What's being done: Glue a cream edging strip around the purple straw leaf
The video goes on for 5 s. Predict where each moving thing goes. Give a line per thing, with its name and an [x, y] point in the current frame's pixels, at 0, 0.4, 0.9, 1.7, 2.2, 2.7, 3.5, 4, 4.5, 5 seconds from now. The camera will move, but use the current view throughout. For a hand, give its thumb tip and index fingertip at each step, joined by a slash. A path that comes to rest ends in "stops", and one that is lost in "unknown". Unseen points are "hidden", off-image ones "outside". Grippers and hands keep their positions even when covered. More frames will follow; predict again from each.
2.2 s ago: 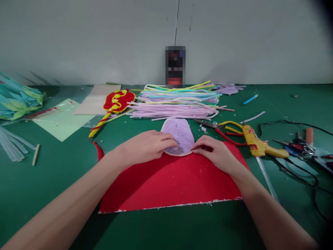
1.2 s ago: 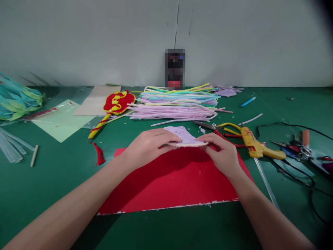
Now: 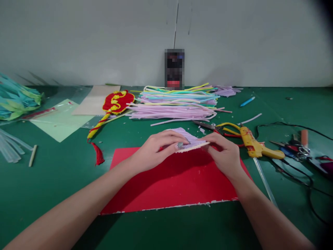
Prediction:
purple leaf with cream edging: [185, 138] [185, 137] [182, 143] [183, 142] [182, 142] [183, 142] [185, 145] [185, 143] [184, 141] [183, 139]
left hand: [179, 144]/[190, 146] [183, 152]/[188, 144] [184, 152]/[191, 147] [183, 154]/[191, 152] [183, 152]/[191, 152] [183, 153]/[189, 153] [180, 145]/[195, 147] [187, 159]/[197, 150] [184, 156]/[195, 151] [184, 155]/[196, 151]

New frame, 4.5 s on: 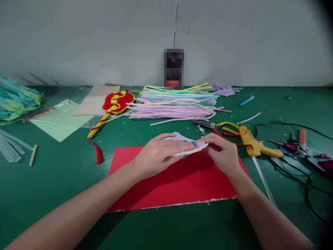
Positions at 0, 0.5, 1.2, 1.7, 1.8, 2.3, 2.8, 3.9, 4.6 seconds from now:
purple leaf with cream edging: [184, 140] [183, 139] [180, 138] [180, 142] [180, 143] [180, 139] [191, 142] [189, 143] [177, 151]
left hand: [183, 154]/[195, 150] [184, 153]/[195, 150] [184, 151]/[195, 147] [185, 152]/[196, 142] [186, 154]/[197, 143] [188, 156]/[197, 150] [186, 163]/[198, 154] [177, 156]/[193, 147] [163, 147]/[163, 134]

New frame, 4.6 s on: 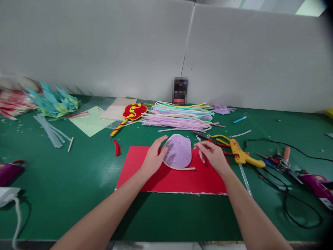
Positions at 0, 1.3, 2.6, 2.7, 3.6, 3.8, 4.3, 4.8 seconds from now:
purple leaf with cream edging: [177, 151] [178, 150] [181, 151] [181, 150] [185, 143] [186, 144] [182, 141] [183, 143]
yellow hot glue gun: [239, 154] [239, 154] [267, 162] [253, 169] [212, 138] [216, 139] [222, 145] [217, 148]
left hand: [167, 146]/[168, 137] [167, 151]/[169, 144] [173, 155]/[178, 151] [180, 167]/[183, 156] [182, 150]/[186, 146] [187, 157]/[187, 146] [174, 148]/[177, 144] [173, 147]/[177, 144]
right hand: [198, 146]/[195, 147] [255, 149]/[248, 148] [253, 168]/[254, 159] [240, 173]/[238, 165] [197, 151]/[198, 145] [196, 150]/[199, 145] [216, 153]/[209, 157] [209, 156]/[209, 162]

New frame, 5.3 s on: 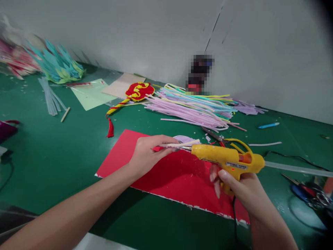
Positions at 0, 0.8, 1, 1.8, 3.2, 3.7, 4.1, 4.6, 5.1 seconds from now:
yellow hot glue gun: [229, 160] [231, 161] [231, 161] [231, 160] [237, 161] [238, 160] [239, 159] stops
left hand: [173, 145]/[178, 144] [173, 146]/[177, 143] [173, 146]/[177, 143] [173, 146]/[177, 143] [171, 143]/[175, 141] [171, 143]/[175, 140] [170, 142]/[173, 139] [169, 140]/[173, 138] [166, 139]/[171, 136]
right hand: [214, 168]/[214, 178] [214, 169]/[219, 181] [214, 169]/[218, 180] [213, 170]/[217, 179] [217, 170]/[224, 180] [218, 168]/[226, 177] [221, 169]/[228, 185] [220, 168]/[227, 180] [220, 165]/[230, 180]

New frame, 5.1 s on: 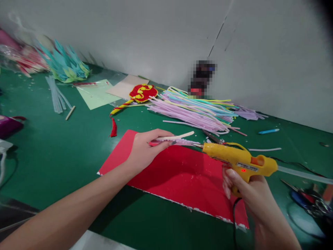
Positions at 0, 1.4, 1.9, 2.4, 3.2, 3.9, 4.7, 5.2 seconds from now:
purple leaf with cream edging: [181, 142] [178, 141] [177, 138] [178, 139] [179, 140] [192, 150] [187, 158] [187, 157]
yellow hot glue gun: [240, 161] [240, 160] [256, 149] [280, 165] [269, 167] stops
left hand: [169, 140]/[174, 138] [166, 139]/[170, 136] [163, 137]/[167, 133] [165, 138]/[169, 135] [164, 139]/[169, 136] [172, 148]/[175, 148] [174, 180]/[178, 173] [174, 169]/[177, 172]
right hand: [221, 168]/[230, 183] [221, 166]/[219, 169] [245, 149]/[235, 158] [276, 173]/[279, 168] [229, 166]/[233, 152] [212, 156]/[207, 153] [181, 187]/[180, 182] [180, 185]/[177, 185]

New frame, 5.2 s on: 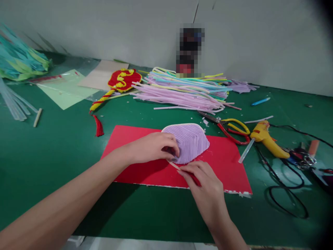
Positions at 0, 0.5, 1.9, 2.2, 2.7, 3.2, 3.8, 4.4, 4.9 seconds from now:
left hand: [174, 156]/[179, 159] [175, 156]/[178, 160] [178, 158]/[181, 163] [178, 159]/[181, 164] [179, 158]/[183, 164] stops
right hand: [184, 171]/[181, 172] [188, 169]/[182, 172] [188, 167]/[185, 169] [189, 167]/[185, 166] [190, 167]/[185, 167] [190, 167]/[185, 166] [190, 167]/[186, 166] [190, 165]/[188, 160] [190, 164]/[189, 159]

